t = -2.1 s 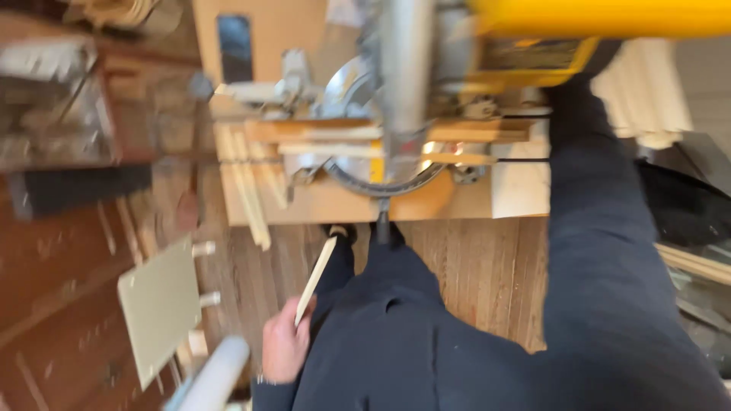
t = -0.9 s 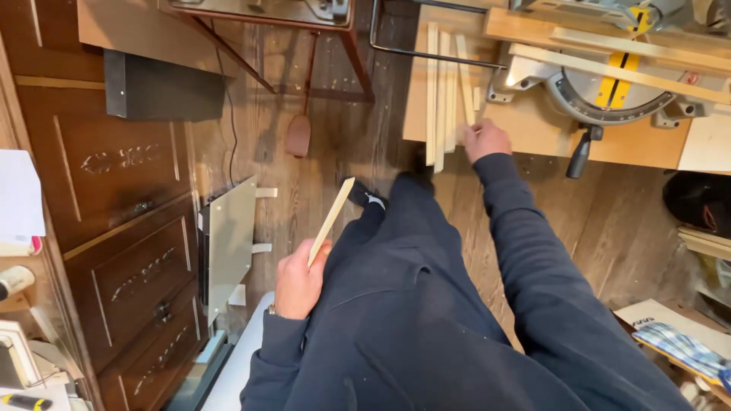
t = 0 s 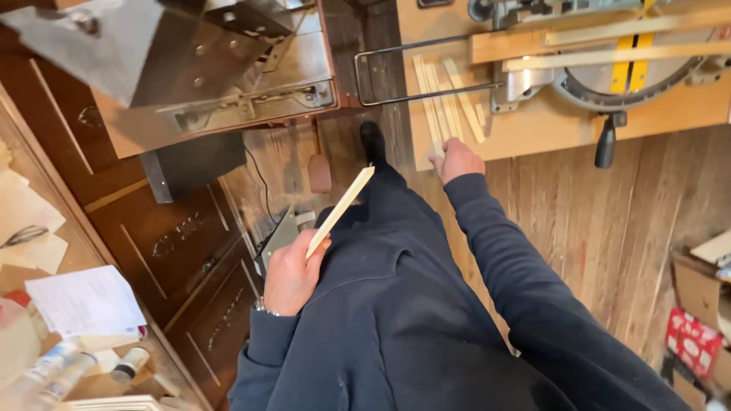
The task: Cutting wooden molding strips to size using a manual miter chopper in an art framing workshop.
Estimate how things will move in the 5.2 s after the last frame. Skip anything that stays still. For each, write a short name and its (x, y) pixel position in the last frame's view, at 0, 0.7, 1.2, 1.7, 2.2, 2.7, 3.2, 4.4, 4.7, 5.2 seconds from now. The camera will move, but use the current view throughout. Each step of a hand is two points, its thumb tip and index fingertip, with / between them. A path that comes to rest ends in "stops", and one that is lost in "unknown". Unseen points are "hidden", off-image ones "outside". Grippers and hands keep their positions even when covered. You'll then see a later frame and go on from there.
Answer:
pale wooden molding strip: (339, 212) (307, 167) (312, 136) (318, 177) (287, 206) (270, 207) (273, 211) (260, 197) (312, 195) (294, 202)
pale wooden molding strip: (431, 112) (434, 212) (285, 145) (280, 197) (240, 223) (221, 210) (225, 216) (214, 202) (261, 201) (254, 208)
left hand: (324, 243)/(323, 234) (293, 210)/(301, 194) (298, 182)/(316, 175) (267, 206)/(274, 210) (266, 208)/(266, 205) (229, 170)/(222, 148) (222, 165)/(219, 148) (212, 163)/(209, 154) (238, 197)/(213, 157) (283, 233)/(281, 225)
right hand: (433, 157)/(448, 152) (439, 232)/(451, 235) (306, 193)/(312, 187) (338, 170)/(334, 163) (288, 223)/(310, 207) (276, 210)/(287, 206) (274, 209)/(290, 215) (282, 210)/(302, 197) (283, 201)/(291, 196) (261, 233)/(262, 211)

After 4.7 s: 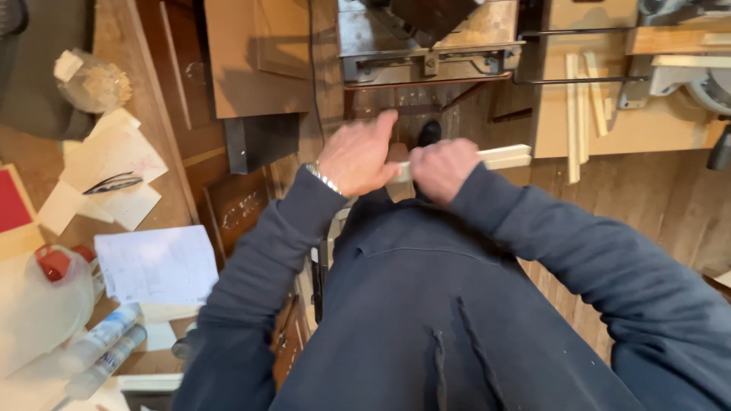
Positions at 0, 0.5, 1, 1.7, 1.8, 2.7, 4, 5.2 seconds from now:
pale wooden molding strip: (457, 167) (432, 173) (397, 184) (401, 183) (392, 184) (313, 102) (324, 84) (311, 96)
pale wooden molding strip: (457, 159) (434, 169) (400, 174) (405, 172) (397, 171) (314, 95) (326, 79) (312, 94)
small wooden block: hidden hidden (508, 170) (483, 170) (465, 168) hidden hidden hidden
left hand: (394, 157)/(386, 110) (402, 205)/(398, 197) (380, 172)/(376, 173) (383, 167)/(380, 172) (375, 166)/(372, 172) (297, 103)/(293, 105) (305, 100)/(298, 98) (247, 120)/(227, 101)
right hand: (422, 170)/(431, 166) (407, 198)/(411, 176) (513, 176)/(506, 163) (479, 180)/(485, 172) (473, 176)/(475, 169) (358, 104)/(360, 71) (348, 113)/(361, 58) (349, 137)/(352, 83)

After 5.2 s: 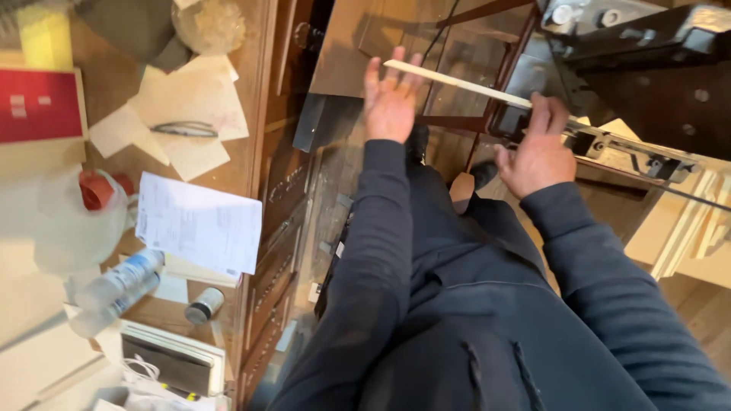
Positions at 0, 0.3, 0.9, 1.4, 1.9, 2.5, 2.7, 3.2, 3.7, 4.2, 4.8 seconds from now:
pale wooden molding strip: (480, 90) (474, 97) (472, 79) (489, 61) (494, 69) (481, 66) (483, 67) (485, 66) stops
pale wooden molding strip: (482, 88) (475, 95) (475, 77) (493, 57) (498, 64) (485, 61) (486, 62) (489, 61) stops
left hand: (390, 86)/(377, 56) (392, 79)/(388, 63) (353, 70)/(347, 42) (471, 45)/(480, 34) (494, 73)/(516, 72) (435, 55)/(452, 56) (437, 54)/(453, 58) (439, 56)/(454, 59) (441, 53)/(457, 56) (445, 53)/(461, 57) (449, 56)/(466, 59)
right hand: (500, 149)/(539, 95) (496, 156)/(535, 104) (490, 145)/(537, 90) (484, 127)/(531, 60) (485, 124)/(536, 64) (489, 117)/(534, 67) (492, 112)/(533, 67) (496, 106)/(540, 62) (498, 103)/(541, 58) (501, 105)/(540, 60) (506, 104)/(545, 64)

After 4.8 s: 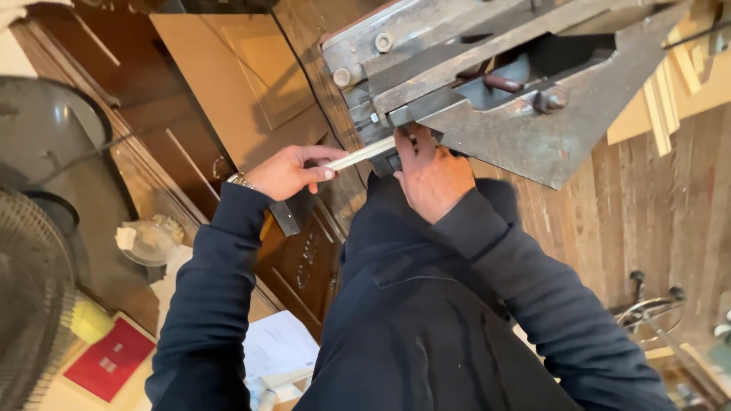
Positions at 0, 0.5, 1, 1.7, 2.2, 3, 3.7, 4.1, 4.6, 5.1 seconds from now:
pale wooden molding strip: (361, 156) (362, 151) (361, 154) (361, 152) (362, 152) (361, 153) (360, 152) (361, 150) (362, 155) (290, 215)
pale wooden molding strip: (360, 151) (371, 150) (371, 150) (369, 147) (369, 147) (366, 150) (371, 147) (375, 146) (365, 163) (298, 261)
left hand: (330, 176)/(347, 158) (332, 170)/(347, 153) (330, 171)/(346, 152) (327, 169)/(344, 152) (331, 168)/(345, 153) (330, 168)/(345, 151) (328, 168)/(344, 151) (330, 166)/(345, 150) (329, 168)/(346, 151) (278, 267)/(303, 240)
right hand: (399, 178)/(401, 131) (400, 172)/(401, 126) (401, 168)/(401, 125) (400, 171)/(398, 129) (401, 169)/(400, 126) (401, 172)/(398, 125) (401, 170)/(399, 123) (400, 170)/(399, 123) (413, 161)/(401, 125) (443, 165)/(430, 142)

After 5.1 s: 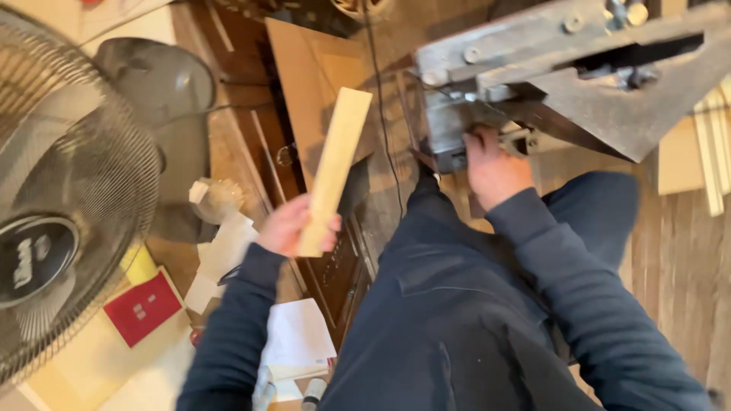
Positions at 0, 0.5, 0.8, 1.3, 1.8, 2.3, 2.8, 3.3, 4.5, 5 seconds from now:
pale wooden molding strip: (327, 171) (374, 219) (513, 254) (639, 156) (577, 151) (574, 146) (608, 175) (616, 150) (652, 181) (609, 204)
pale wooden molding strip: (342, 174) (367, 259) (616, 339) outside outside outside stops
pale wooden molding strip: (708, 154) (708, 154) (708, 154) (708, 154) (708, 154) (708, 154) (648, 200) outside (716, 211) (689, 219)
small wooden block: hidden hidden hidden hidden hidden hidden hidden hidden (674, 215) (655, 214)
left hand: (303, 212)/(330, 200) (361, 268)/(387, 251) (456, 281)/(480, 281) (629, 230)/(638, 219) (579, 222)/(583, 207) (581, 218)/(584, 203) (586, 226)/(584, 206) (600, 207)/(606, 198) (614, 221)/(594, 225) (577, 236)/(568, 237)
right hand: (478, 163)/(470, 138) (481, 187)/(477, 184) (498, 280)/(487, 271) (590, 264)/(586, 259) (655, 167)/(652, 168) (672, 207)/(677, 209) (640, 244)/(633, 238) outside (649, 202)/(640, 193) (629, 206)/(619, 203)

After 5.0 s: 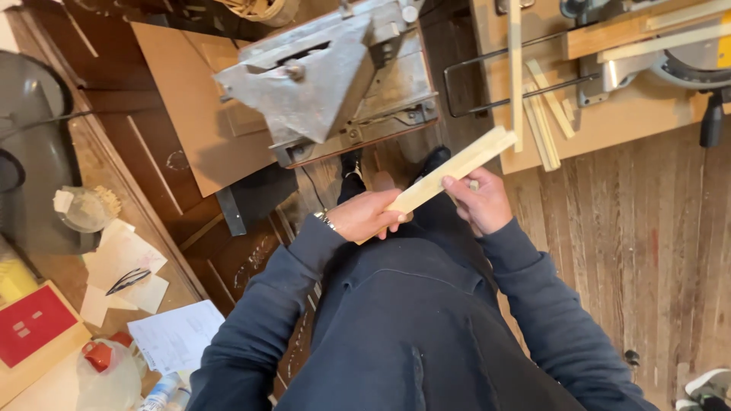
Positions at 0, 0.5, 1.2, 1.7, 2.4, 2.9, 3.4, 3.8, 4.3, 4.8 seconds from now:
pale wooden molding strip: (431, 180) (387, 230) (393, 233) (396, 235) (379, 223) (434, 209) (375, 196) (281, 160) (275, 149) (267, 146)
pale wooden molding strip: (443, 183) (342, 244) (351, 250) (365, 269) (337, 250) (383, 226) (337, 205) (252, 155) (236, 133) (206, 120)
small wooden block: (473, 184) hidden hidden hidden hidden hidden (360, 179) (418, 211) (327, 142) (310, 119)
left hand: (403, 214)/(400, 216) (369, 236)/(370, 230) (358, 190)/(347, 169) (363, 198)/(354, 185) (342, 195)/(334, 188) (389, 238)/(384, 218) (348, 210)/(344, 207) (258, 172)/(256, 171) (253, 148)/(250, 150) (249, 143)/(246, 141)
right hand: (450, 180)/(445, 178) (393, 241)/(409, 234) (402, 234)/(400, 242) (405, 258)/(420, 238) (405, 240)/(425, 224) (405, 209)/(415, 206) (373, 217)/(367, 181) (417, 219)/(412, 199) (338, 147)/(335, 139) (312, 119)/(315, 113)

